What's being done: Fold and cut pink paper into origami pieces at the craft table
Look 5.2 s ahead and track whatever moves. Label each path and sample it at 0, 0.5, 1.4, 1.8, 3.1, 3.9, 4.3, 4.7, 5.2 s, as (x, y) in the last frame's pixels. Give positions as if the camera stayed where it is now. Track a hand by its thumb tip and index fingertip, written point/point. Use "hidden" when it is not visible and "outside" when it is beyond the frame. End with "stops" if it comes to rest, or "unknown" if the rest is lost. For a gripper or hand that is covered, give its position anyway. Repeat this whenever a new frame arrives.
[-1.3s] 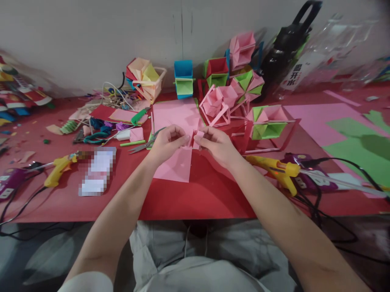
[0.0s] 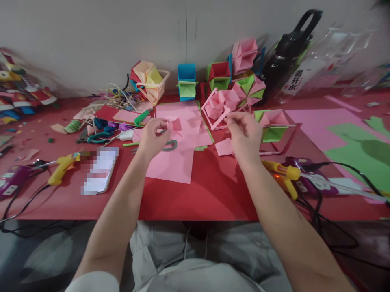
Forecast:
small folded pink paper unit: (174, 126) (168, 126) (191, 139) (189, 134) (195, 144) (197, 148) (199, 149) (197, 146) (194, 140)
small folded pink paper unit: (224, 147) (224, 147) (224, 147) (224, 147) (205, 140) (208, 141) (208, 140) (205, 137) (204, 135)
left hand: (168, 132)/(167, 132) (167, 131)/(164, 133) (186, 142)/(182, 143) (185, 137)/(179, 141) (196, 143)/(191, 145) (198, 150)/(190, 152) (201, 151)/(192, 153) (199, 148)/(192, 149) (193, 143)/(189, 143)
right hand: (227, 119)/(226, 118) (214, 126)/(215, 124) (213, 144)/(210, 138) (217, 146)/(212, 135) (211, 135)/(207, 133) (212, 133)/(208, 133) (213, 132)/(208, 135) (208, 135)/(202, 136) (208, 133)/(208, 128)

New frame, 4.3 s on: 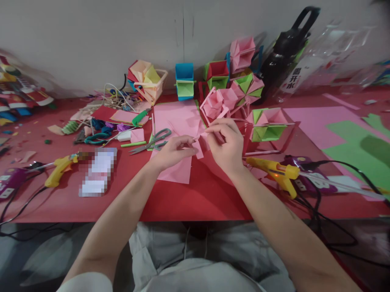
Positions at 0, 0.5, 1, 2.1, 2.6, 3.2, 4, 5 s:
small folded pink paper unit: (197, 148) (196, 145) (192, 140) (192, 140) (191, 140) (191, 140) (189, 138) (185, 137)
small folded pink paper unit: (205, 140) (202, 137) (202, 135) (200, 136) (199, 136) (196, 138) (194, 138) (190, 137)
left hand: (199, 151)/(191, 153) (197, 148)/(190, 149) (191, 143)/(187, 143) (192, 144)/(186, 145) (191, 143)/(184, 145) (192, 142)/(186, 144) (190, 142)/(184, 142) (183, 139)/(180, 127)
right hand: (211, 131)/(206, 135) (206, 134)/(200, 135) (206, 133)/(207, 128) (200, 137)/(203, 141) (201, 137)/(205, 141) (193, 141)/(200, 145) (193, 141)/(197, 138) (192, 143)/(194, 133)

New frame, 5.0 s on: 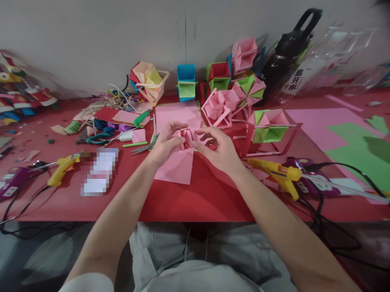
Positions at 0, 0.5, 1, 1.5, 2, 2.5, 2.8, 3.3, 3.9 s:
small folded pink paper unit: (186, 138) (184, 138) (187, 143) (188, 147) (187, 144) (187, 143) (190, 140) (193, 138) (194, 133)
small folded pink paper unit: (192, 138) (189, 137) (194, 141) (194, 144) (196, 144) (196, 142) (198, 140) (199, 137) (199, 133)
small folded pink paper unit: (139, 135) (139, 135) (139, 135) (139, 135) (140, 136) (144, 127) (175, 139) (194, 145) (192, 139)
left hand: (184, 140)/(181, 128) (189, 140)/(189, 126) (184, 148)/(190, 128) (187, 150)/(191, 130) (141, 139)/(143, 130) (149, 128)/(144, 128) (174, 139)/(174, 139) (190, 143)/(192, 145) (186, 139)/(189, 142)
right hand: (193, 144)/(195, 134) (191, 147)/(187, 144) (190, 147)/(192, 136) (191, 146)/(194, 148) (197, 140)/(200, 144) (197, 140)/(200, 144) (198, 138)/(201, 142) (197, 138)/(196, 139) (195, 142)/(203, 143)

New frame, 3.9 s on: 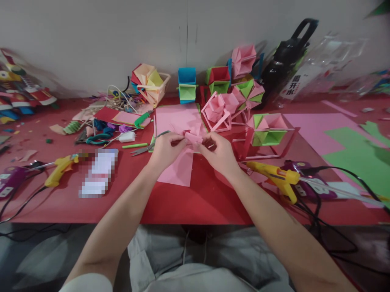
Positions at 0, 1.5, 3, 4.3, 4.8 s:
small folded pink paper unit: (194, 135) (196, 142) (195, 143) (198, 140) (197, 139)
left hand: (187, 140)/(189, 144) (196, 157)/(201, 149) (193, 155)/(195, 136) (200, 149)/(195, 153) (199, 148)/(193, 149)
right hand: (195, 144)/(203, 146) (200, 144)/(206, 144) (202, 141)/(205, 145) (208, 137)/(202, 134) (205, 140)/(202, 133)

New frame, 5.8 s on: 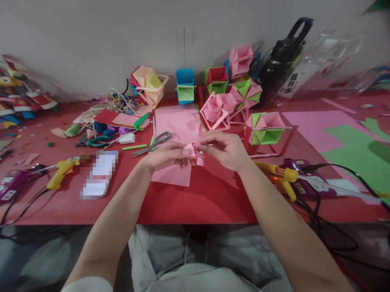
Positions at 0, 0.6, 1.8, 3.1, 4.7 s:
small folded pink paper unit: (196, 153) (194, 155) hidden (144, 128) (144, 128)
pink paper sheet: (172, 173) (172, 173) (172, 173) (173, 160) (210, 144)
right hand: (199, 149)/(197, 147) (197, 151)/(196, 148) (201, 139)/(202, 140) (192, 146)/(199, 142) (264, 109)/(223, 119)

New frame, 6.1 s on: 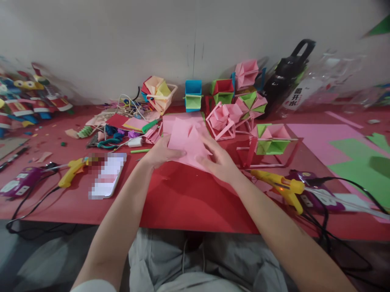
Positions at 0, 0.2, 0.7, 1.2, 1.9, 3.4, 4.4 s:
pink paper sheet: (189, 144) (196, 157) (204, 142) (203, 142) (195, 142) (200, 150) (204, 133)
left hand: (189, 154)/(187, 141) (189, 159)/(190, 146) (194, 145)/(189, 144) (195, 145)/(191, 142) (187, 144)/(189, 134) (195, 154)/(197, 141) (199, 148)/(195, 143)
right hand: (196, 160)/(197, 139) (197, 160)/(199, 141) (204, 149)/(208, 140) (201, 152)/(206, 141) (200, 153)/(204, 149) (206, 149)/(208, 149) (201, 149)/(205, 142)

